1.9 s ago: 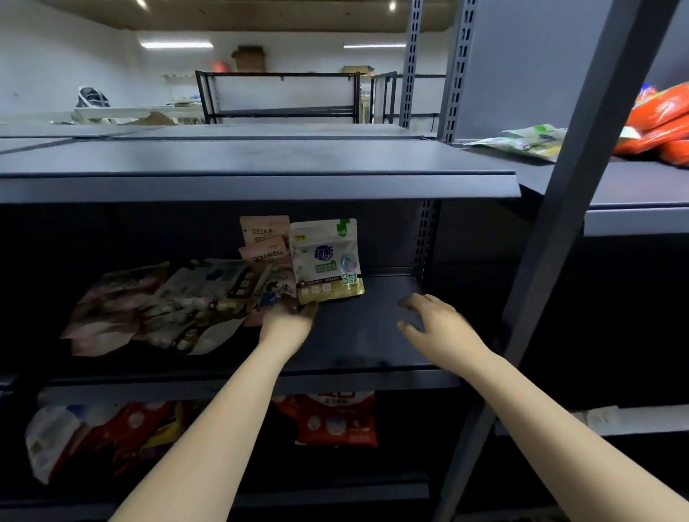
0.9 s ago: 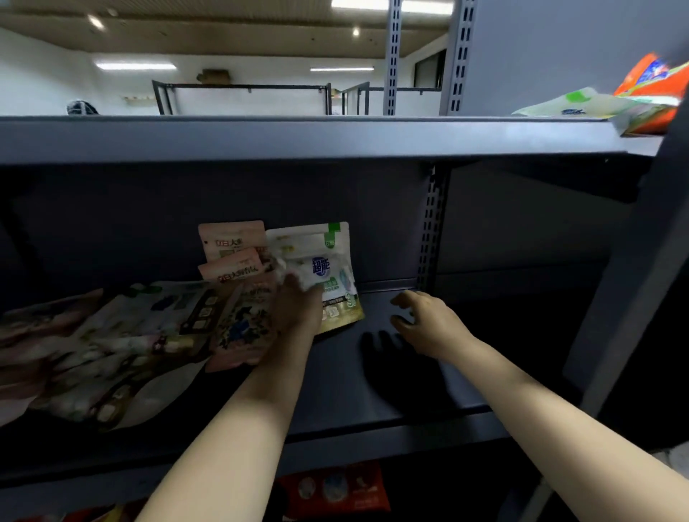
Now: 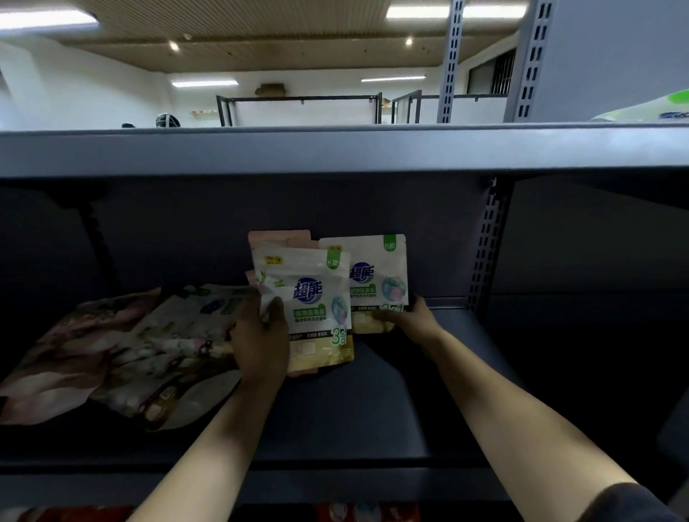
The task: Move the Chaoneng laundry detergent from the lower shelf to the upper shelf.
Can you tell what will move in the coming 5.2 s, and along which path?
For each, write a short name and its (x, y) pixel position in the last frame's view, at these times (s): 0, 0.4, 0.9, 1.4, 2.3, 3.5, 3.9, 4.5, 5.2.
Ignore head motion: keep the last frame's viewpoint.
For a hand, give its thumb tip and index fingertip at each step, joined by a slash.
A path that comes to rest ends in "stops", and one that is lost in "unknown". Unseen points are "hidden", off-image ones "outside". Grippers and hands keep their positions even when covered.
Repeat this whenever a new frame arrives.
white-green Chaoneng detergent pouch: (306, 308) (315, 313) (352, 336) (444, 376) outside (652, 118) (626, 115) stops
white-green Chaoneng detergent pouch: (369, 282) (393, 285) (453, 309) (642, 355) outside outside stops
left hand: (274, 300)/(272, 297) (284, 301)/(275, 293) (315, 323)/(300, 313) (396, 380)/(411, 403) unknown
right hand: (373, 315)/(393, 303) (406, 315)/(405, 311) (496, 348)/(484, 322) outside outside outside outside outside outside

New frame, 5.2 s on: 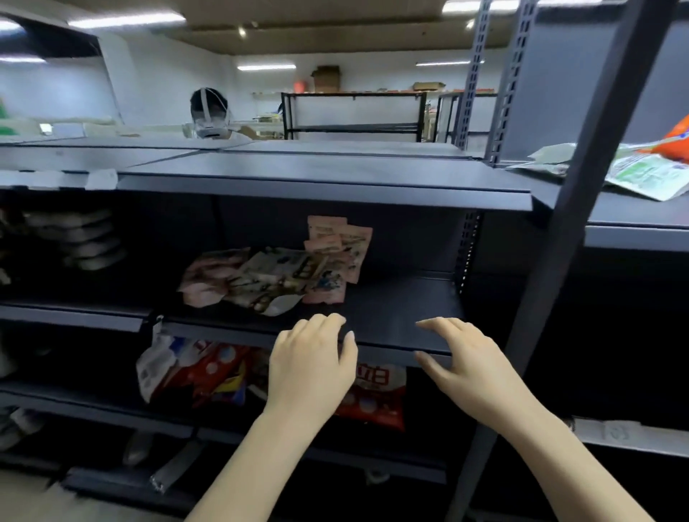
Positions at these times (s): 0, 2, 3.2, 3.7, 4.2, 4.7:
white-green Chaoneng detergent pouch: hidden (246, 272) (298, 286) (479, 299) outside outside
white-green Chaoneng detergent pouch: hidden (288, 277) (378, 275) (618, 290) outside outside
left hand: (353, 328)/(348, 312) (245, 301)/(250, 306) (288, 275)/(289, 294) (445, 298)/(444, 313) outside/(675, 190) outside/(681, 57)
right hand: (413, 347)/(413, 317) (315, 286)/(322, 284) (419, 299)/(415, 301) outside/(681, 343) outside outside

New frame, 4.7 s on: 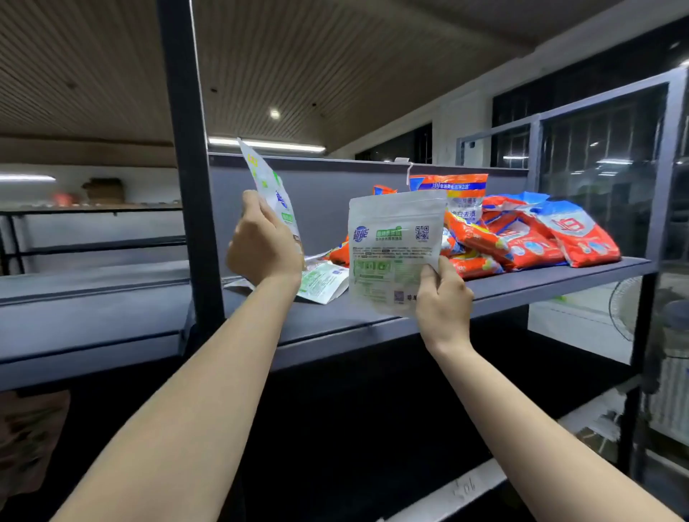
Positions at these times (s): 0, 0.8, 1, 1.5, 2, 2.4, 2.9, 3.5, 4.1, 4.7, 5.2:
white-green Chaoneng detergent pouch: (272, 199) (298, 251) stops
white-green Chaoneng detergent pouch: (395, 253) (361, 219) (341, 187) (291, 249) (296, 245) stops
left hand: (246, 201)/(251, 209) (305, 251)/(299, 257) (281, 239)/(274, 235) (273, 252)/(264, 243) (308, 261)/(299, 255) (324, 304)/(308, 295) (171, 496)/(149, 492) outside outside outside outside
right hand: (430, 264)/(417, 262) (387, 221)/(376, 223) (367, 204)/(358, 189) (330, 256)/(322, 243) (355, 271)/(349, 257) (370, 320)/(357, 298) (288, 451)/(268, 428) outside outside outside outside

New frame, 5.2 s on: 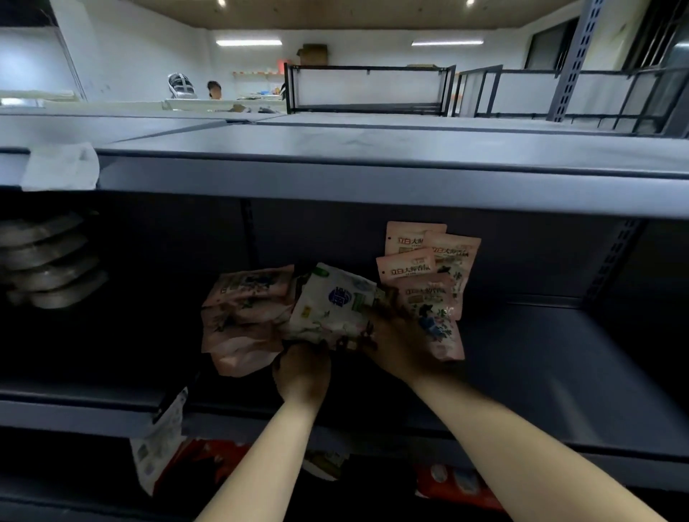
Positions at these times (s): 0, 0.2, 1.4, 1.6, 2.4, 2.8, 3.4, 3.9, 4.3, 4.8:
white-green Chaoneng detergent pouch: hidden (309, 321) (349, 340) (356, 340) outside outside outside outside outside outside
white-green Chaoneng detergent pouch: (337, 306) (343, 300) (412, 332) (413, 336) outside outside outside outside outside outside
left hand: (313, 338)/(313, 349) (317, 342)/(311, 348) (377, 368)/(347, 339) (380, 350)/(368, 332) outside unknown
right hand: (357, 342)/(360, 305) (369, 331)/(368, 315) (428, 342)/(428, 336) (432, 359)/(429, 342) outside unknown

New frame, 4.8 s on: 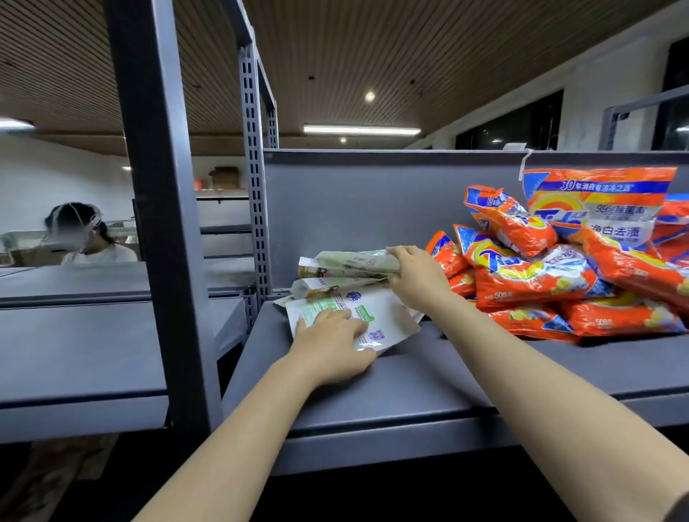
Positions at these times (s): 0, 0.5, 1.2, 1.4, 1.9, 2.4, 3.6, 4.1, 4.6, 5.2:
white-green Chaoneng detergent pouch: (355, 317) (369, 314) stops
left hand: (372, 344)/(368, 329) (348, 345)/(337, 327) outside outside outside outside outside outside outside outside
right hand: (396, 271)/(389, 245) (405, 323)/(406, 294) outside outside outside outside outside outside outside outside

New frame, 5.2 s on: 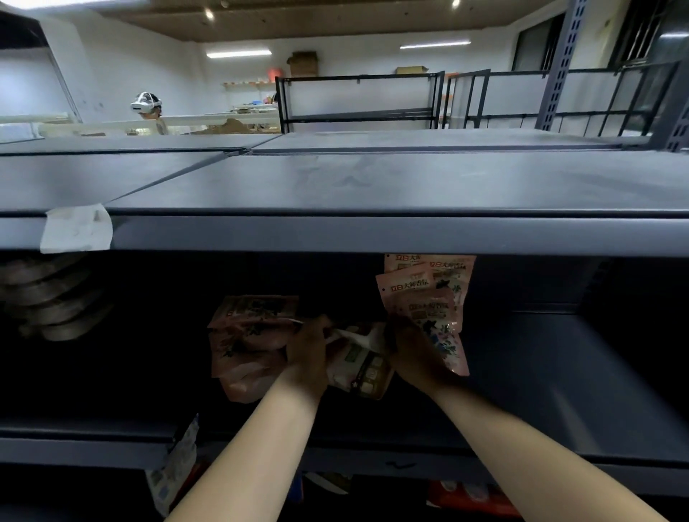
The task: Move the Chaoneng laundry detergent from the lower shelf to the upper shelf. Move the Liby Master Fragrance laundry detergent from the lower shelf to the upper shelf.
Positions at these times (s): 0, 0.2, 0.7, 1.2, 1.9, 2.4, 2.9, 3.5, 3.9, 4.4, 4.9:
white-green Chaoneng detergent pouch: (339, 336) (299, 318) (272, 354) (271, 334) (496, 474) outside hidden outside outside outside outside
white-green Chaoneng detergent pouch: (361, 369) (352, 369) (350, 362) (360, 321) outside hidden hidden hidden outside outside outside
left hand: (325, 310)/(330, 323) (288, 307)/(284, 311) (235, 348)/(239, 353) (246, 349)/(246, 337) (444, 490)/(433, 508) outside unknown
right hand: (377, 341)/(378, 328) (359, 327)/(364, 318) (340, 357)/(374, 320) (384, 310)/(383, 302) outside unknown

